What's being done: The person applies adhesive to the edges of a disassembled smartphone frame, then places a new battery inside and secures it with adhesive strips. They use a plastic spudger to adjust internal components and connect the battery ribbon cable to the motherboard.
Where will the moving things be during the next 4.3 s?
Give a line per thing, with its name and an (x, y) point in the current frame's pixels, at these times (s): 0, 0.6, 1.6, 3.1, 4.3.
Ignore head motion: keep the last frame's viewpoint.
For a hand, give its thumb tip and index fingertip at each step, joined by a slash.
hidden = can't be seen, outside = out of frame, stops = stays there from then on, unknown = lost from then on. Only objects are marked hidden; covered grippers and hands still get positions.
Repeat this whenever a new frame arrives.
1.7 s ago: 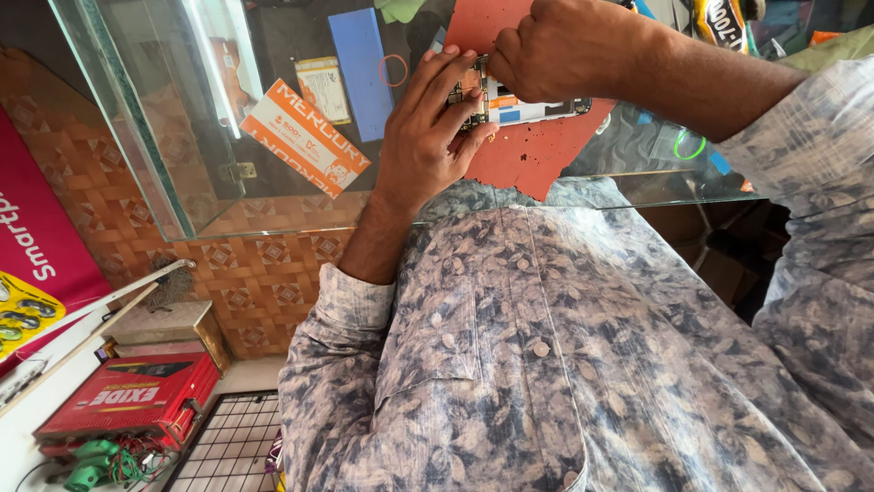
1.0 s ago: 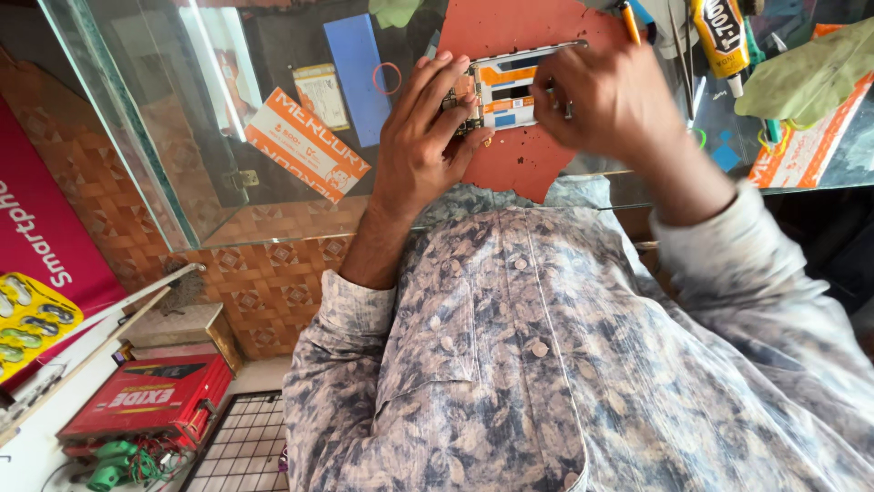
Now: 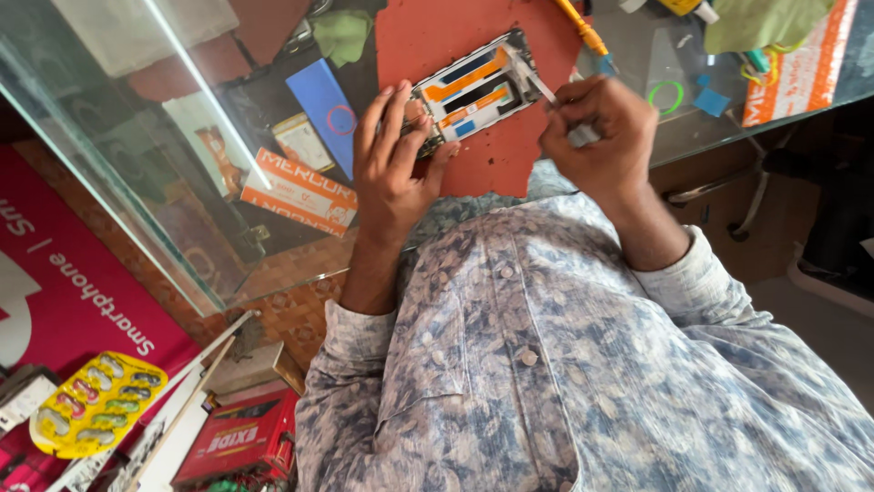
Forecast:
metal tweezers: (537, 82) (539, 144) (507, 109) (466, 141) (490, 141)
right hand: (557, 110)/(575, 109) (536, 138)/(529, 128) (486, 101)/(488, 95) (460, 129)/(453, 126) (477, 116)/(471, 114)

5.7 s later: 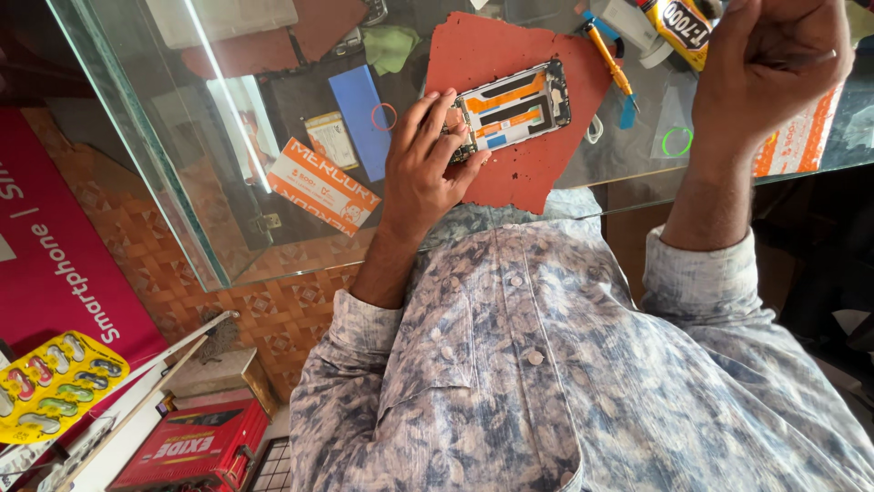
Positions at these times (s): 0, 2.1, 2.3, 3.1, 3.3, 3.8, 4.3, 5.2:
metal tweezers: (799, 59) (746, 47) stops
white phone battery: hidden hidden (776, 24) (657, 28) (689, 31) (686, 38) (622, 65) (521, 113)
left hand: (486, 152)/(462, 134) (487, 156)/(462, 136) (490, 155)/(465, 135) (493, 154)/(466, 145) (478, 144)/(467, 141) (471, 141)/(467, 139) (472, 142)/(468, 140) (478, 140)/(468, 137)

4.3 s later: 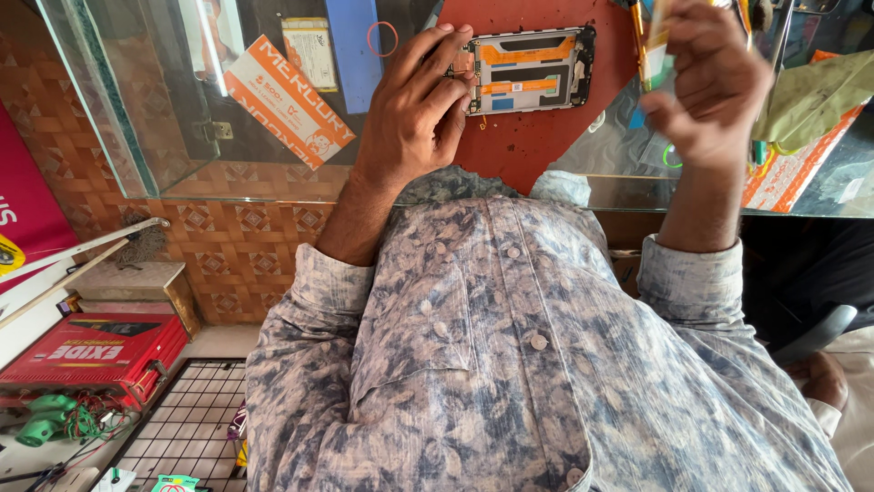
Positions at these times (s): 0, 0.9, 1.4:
white phone battery: (657, 44) (529, 72) (527, 70)
right hand: (644, 98)/(668, 35) (550, 112)/(535, 66) (545, 112)/(527, 68)

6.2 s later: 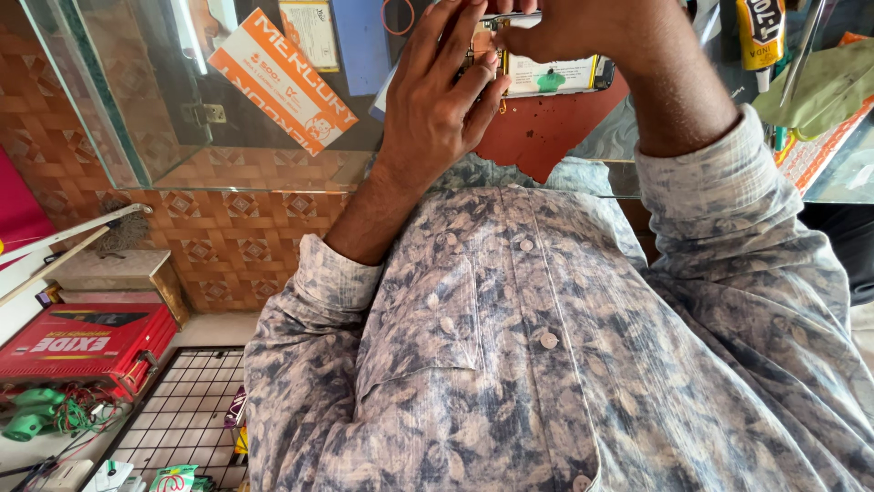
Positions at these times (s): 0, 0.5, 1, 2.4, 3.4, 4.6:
disassembled smartphone frame: (538, 66) (547, 58) (538, 53) (500, 49) stops
left hand: (500, 75)/(486, 60) (493, 71)/(486, 57) (483, 77)/(489, 46) (502, 86)/(482, 32) (502, 95)/(492, 36) (507, 93)/(498, 32)

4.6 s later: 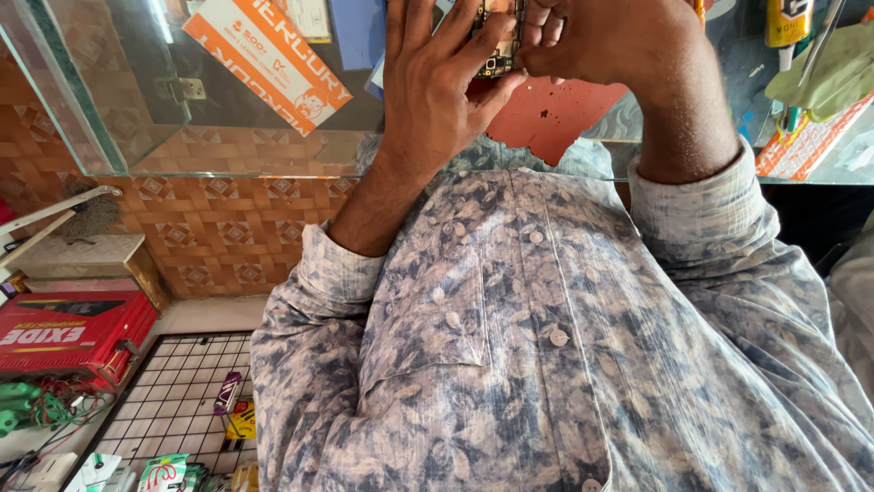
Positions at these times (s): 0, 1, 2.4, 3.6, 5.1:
disassembled smartphone frame: (508, 38) (500, 41) (541, 6) outside (560, 17)
black motherboard cover: hidden hidden hidden outside (495, 24)
left hand: (512, 80)/(505, 14) (504, 78)/(501, 21) (489, 49)/(486, 6) (476, 52)/outside (482, 81)/outside
right hand: (519, 55)/(531, 45) (502, 59)/(524, 34) outside outside (511, 63)/outside

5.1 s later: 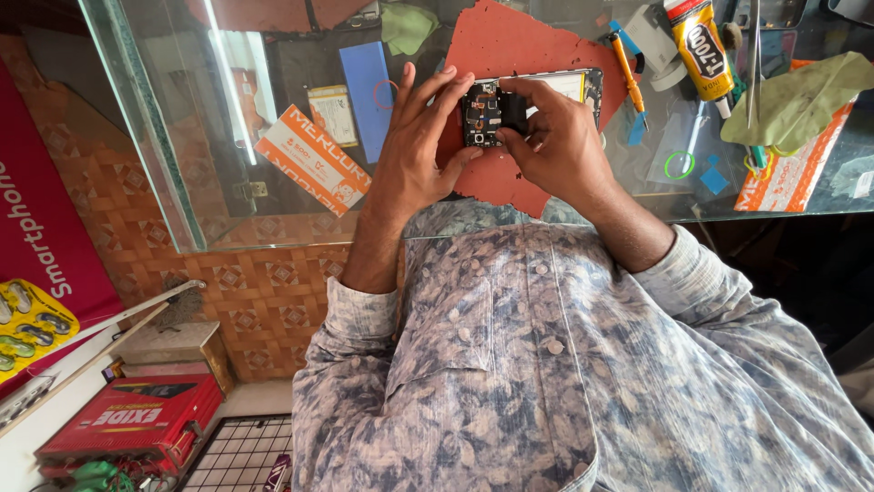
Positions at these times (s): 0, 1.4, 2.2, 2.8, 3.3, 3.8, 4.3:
disassembled smartphone frame: (535, 104) (541, 107) (539, 111) (535, 107) (531, 108) (532, 112) (521, 114)
white phone battery: (560, 87) (560, 87) (560, 87) (560, 87) (560, 87) (542, 111) (529, 113)
black motherboard cover: (489, 113) (496, 114) (495, 114) (491, 110) (510, 93) (559, 22) (560, 30)
left hand: (485, 154)/(467, 76) (493, 148)/(479, 104) (495, 162)/(464, 59) (503, 157)/(433, 45) (503, 156)/(430, 49) (497, 152)/(454, 68) (493, 158)/(442, 80)
right hand: (505, 139)/(506, 86) (515, 144)/(514, 105) (521, 152)/(521, 93) (517, 129)/(508, 119) (515, 120)/(516, 112) (571, 25)/(576, 16) (533, 151)/(550, 89)

